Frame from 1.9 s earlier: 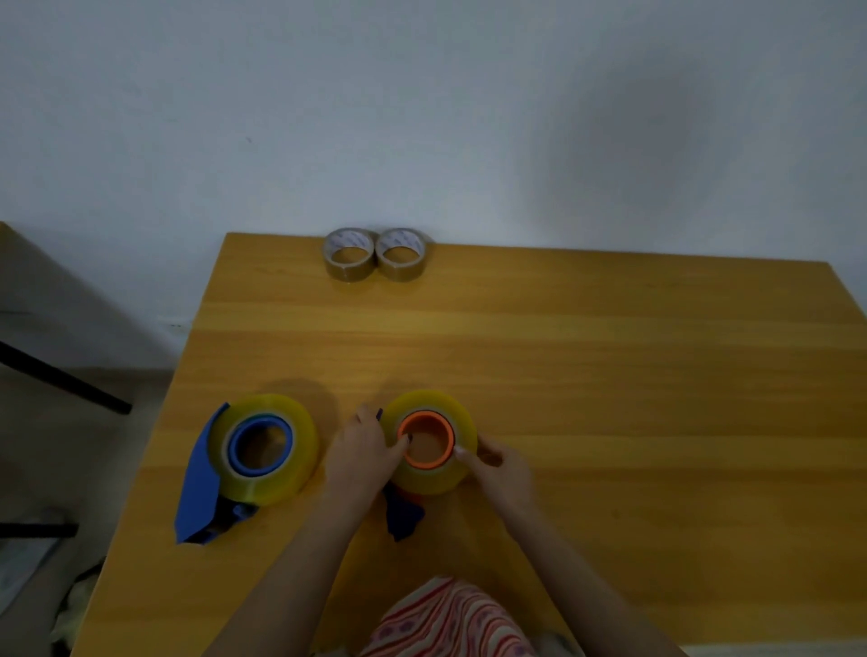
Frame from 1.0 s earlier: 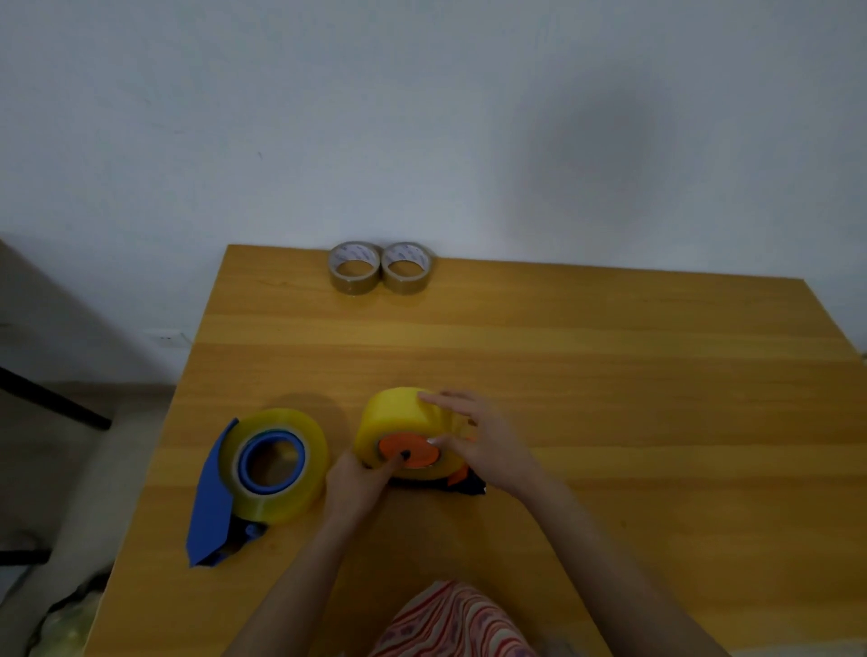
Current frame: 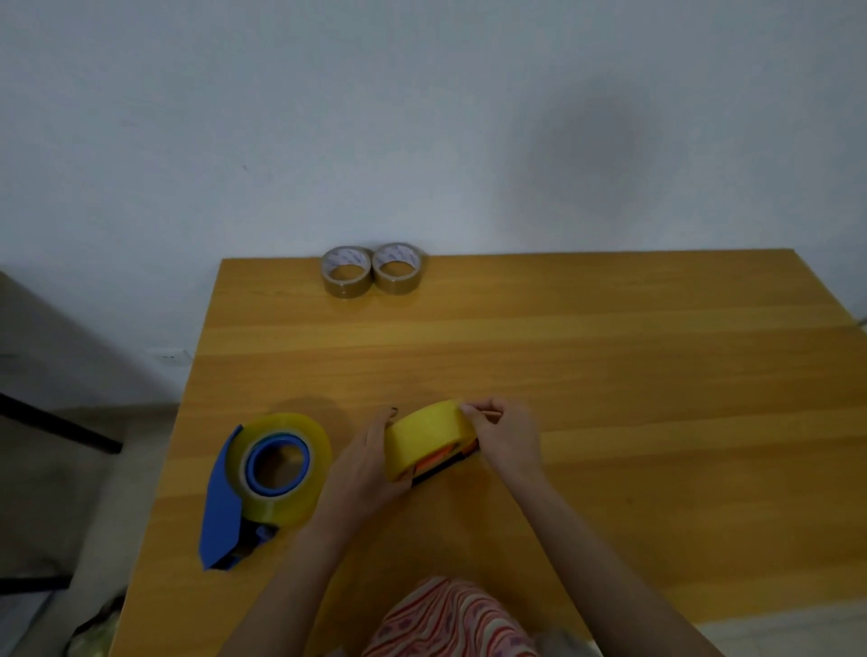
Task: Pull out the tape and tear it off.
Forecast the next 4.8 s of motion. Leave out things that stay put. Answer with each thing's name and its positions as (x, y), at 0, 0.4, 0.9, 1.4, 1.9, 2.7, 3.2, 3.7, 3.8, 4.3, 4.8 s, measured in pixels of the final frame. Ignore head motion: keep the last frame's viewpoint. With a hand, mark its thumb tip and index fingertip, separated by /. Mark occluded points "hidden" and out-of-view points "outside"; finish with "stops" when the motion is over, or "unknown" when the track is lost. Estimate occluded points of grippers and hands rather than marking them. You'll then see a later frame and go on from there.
orange and navy dispenser with yellow tape roll: (431, 440) (431, 439) (432, 438) (439, 437) (425, 449) (460, 432) (448, 438) (434, 442) (432, 443) (422, 446) (421, 445)
left hand: (419, 465)/(396, 400) (417, 469)/(389, 407) (415, 468)/(390, 414) (423, 468)/(400, 415) (406, 481)/(380, 416) (472, 452)/(440, 399) (459, 448)/(439, 399) (438, 461)/(414, 414) (435, 464)/(412, 416) (419, 467)/(401, 418) (418, 467)/(400, 419)
right hand: (466, 398)/(465, 404) (471, 400)/(470, 413) (507, 374)/(509, 383) (553, 354)/(553, 362) (534, 384)/(536, 391) (549, 389)/(549, 401) (516, 400)/(529, 414) (498, 400)/(510, 411) (497, 402)/(507, 413) (485, 407)/(496, 417) (470, 417)/(484, 423)

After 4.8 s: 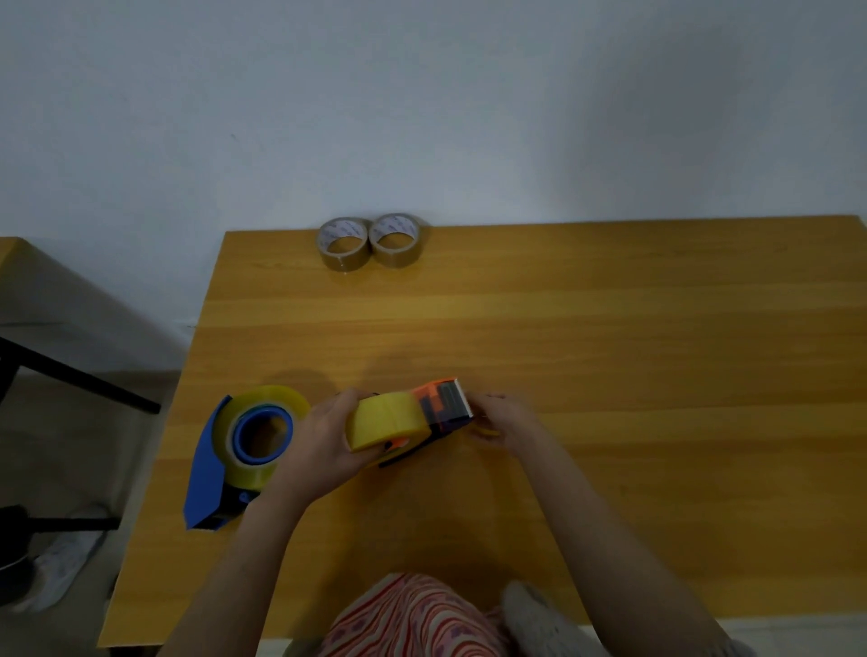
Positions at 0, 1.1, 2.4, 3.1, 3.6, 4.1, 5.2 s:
orange and navy dispenser with yellow tape roll: (393, 423) (390, 414) (400, 377) stops
torn piece of clear tape: hidden (476, 424) (557, 424) (503, 386) (448, 359) (443, 361) (431, 399)
left hand: (391, 445)/(377, 396) (392, 431)/(371, 392) (398, 331)/(419, 318) (457, 337)/(466, 321) (453, 373)/(453, 335) (433, 373)/(438, 349) (418, 383)/(426, 390)
right hand: (457, 395)/(471, 402) (472, 420)/(483, 426) (571, 406)/(569, 419) (516, 364)/(513, 375) (454, 343)/(456, 350) (444, 349)/(457, 350) (439, 390)/(433, 396)

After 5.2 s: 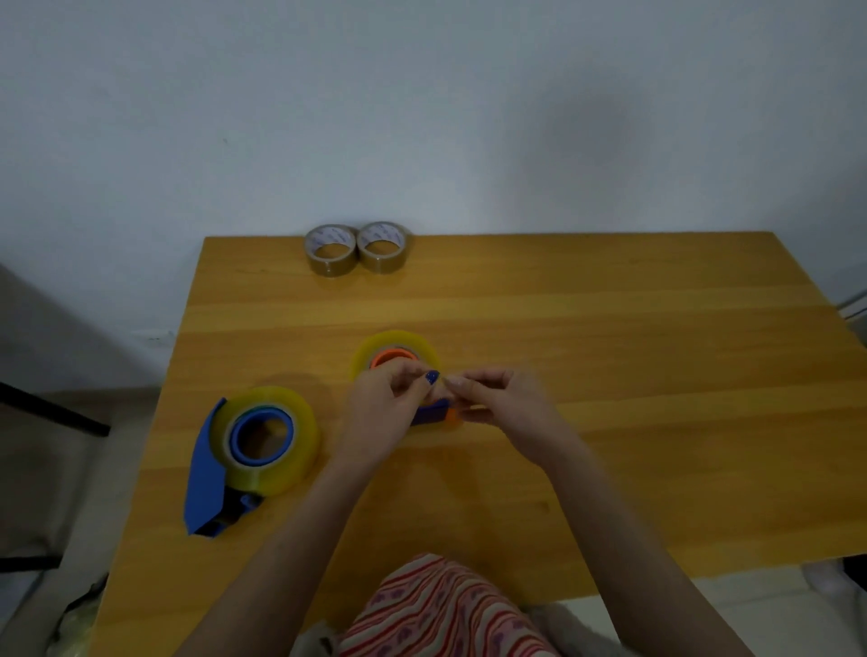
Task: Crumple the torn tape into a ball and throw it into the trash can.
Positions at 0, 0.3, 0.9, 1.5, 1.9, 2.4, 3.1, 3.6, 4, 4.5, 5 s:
blue dispenser with yellow tape roll: (253, 448) (253, 448) (251, 446) (247, 447) (232, 446) (170, 481) (193, 481) (208, 475) (207, 474) (223, 462) (227, 451)
torn piece of clear tape: (440, 387) (413, 470) (410, 485) stops
left hand: (428, 373)/(435, 379) (378, 435)/(380, 430) (224, 425)/(210, 407) (238, 438)/(211, 435) (225, 442)/(199, 434) (185, 488)/(150, 474) (181, 490)/(149, 443) (227, 484)/(201, 486) (231, 483)/(219, 467) (227, 466)/(209, 476) (227, 457)/(216, 467)
right hand: (449, 378)/(444, 384) (419, 471)/(420, 474) (421, 468)/(424, 469) (299, 442)/(313, 455) (253, 450)/(304, 445) (212, 485)/(192, 427) (236, 440)/(247, 446) (255, 430)/(268, 438) (266, 423)/(280, 433) (274, 422)/(283, 432) (221, 369)/(233, 386)

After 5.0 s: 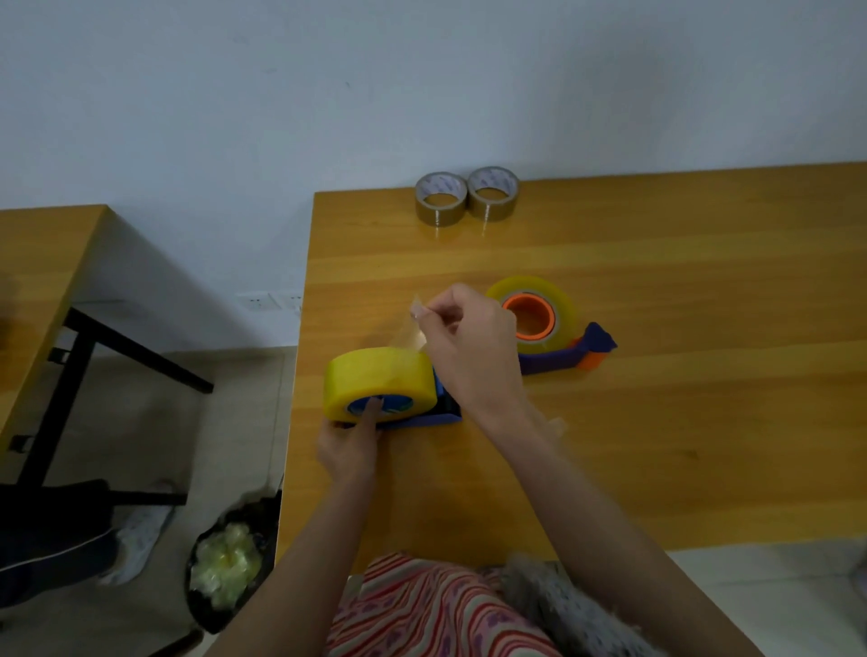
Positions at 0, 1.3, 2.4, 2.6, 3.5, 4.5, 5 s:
blue dispenser with yellow tape roll: (385, 389) (392, 398) (388, 395) (393, 390) (410, 387) (396, 389) (396, 394)
left hand: (376, 397)/(361, 408) (386, 438)/(371, 399) (382, 427)/(351, 349) (392, 398)/(382, 350) (453, 394)/(445, 320) (409, 402)/(407, 355) (415, 408)/(410, 362)
right hand: (412, 299)/(420, 316) (482, 358)/(484, 369) (504, 355)/(504, 369) (503, 356)/(506, 372) (498, 373)/(500, 384) (472, 382)/(478, 387) (462, 404)/(463, 402)

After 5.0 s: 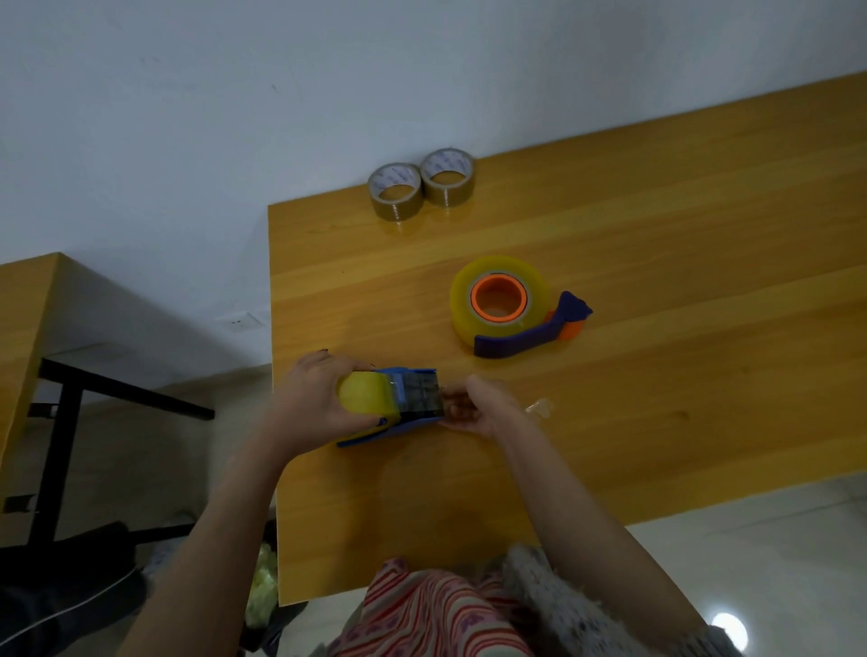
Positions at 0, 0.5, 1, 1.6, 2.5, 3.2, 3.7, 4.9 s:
torn piece of clear tape: hidden hidden hidden hidden (462, 396) (550, 392) (537, 407) (528, 408)
left hand: (385, 417)/(380, 368) (373, 420)/(370, 364) (363, 421)/(360, 365) (366, 421)/(363, 366) (376, 406)/(361, 357) (404, 414)/(406, 372) (482, 431)/(490, 428) (509, 416)/(513, 401)
right hand: (443, 400)/(443, 398) (450, 390)/(446, 395) (425, 381)/(434, 388) (425, 390)/(434, 394) (463, 383)/(471, 397) (552, 378)/(564, 390) (535, 401)/(540, 394) (524, 393)/(533, 402)

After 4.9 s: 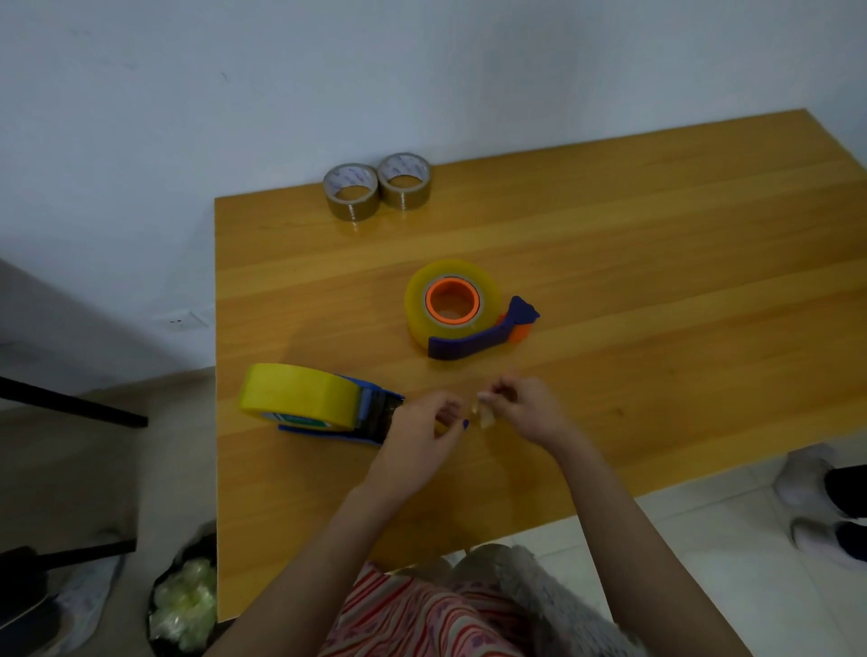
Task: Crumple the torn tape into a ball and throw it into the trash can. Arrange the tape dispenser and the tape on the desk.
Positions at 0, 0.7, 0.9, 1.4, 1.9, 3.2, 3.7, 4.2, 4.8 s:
torn piece of clear tape: (484, 413) (475, 357) (472, 352) (465, 357) (461, 396) outside (178, 621) hidden hidden
torn piece of clear tape: (480, 408) (474, 357) (471, 352) (464, 357) (460, 395) outside (177, 622) hidden hidden
left hand: (460, 415)/(465, 401) (470, 366)/(471, 346) (466, 356)/(475, 348) (467, 361)/(457, 356) (461, 400)/(463, 403) outside outside outside outside/(3, 653)
right hand: (476, 394)/(484, 402) (468, 349)/(470, 355) (467, 343)/(484, 341) (460, 353)/(467, 342) (456, 389)/(473, 374) outside (179, 627)/(182, 618) (179, 630)/(181, 626) (8, 628)/(0, 639)

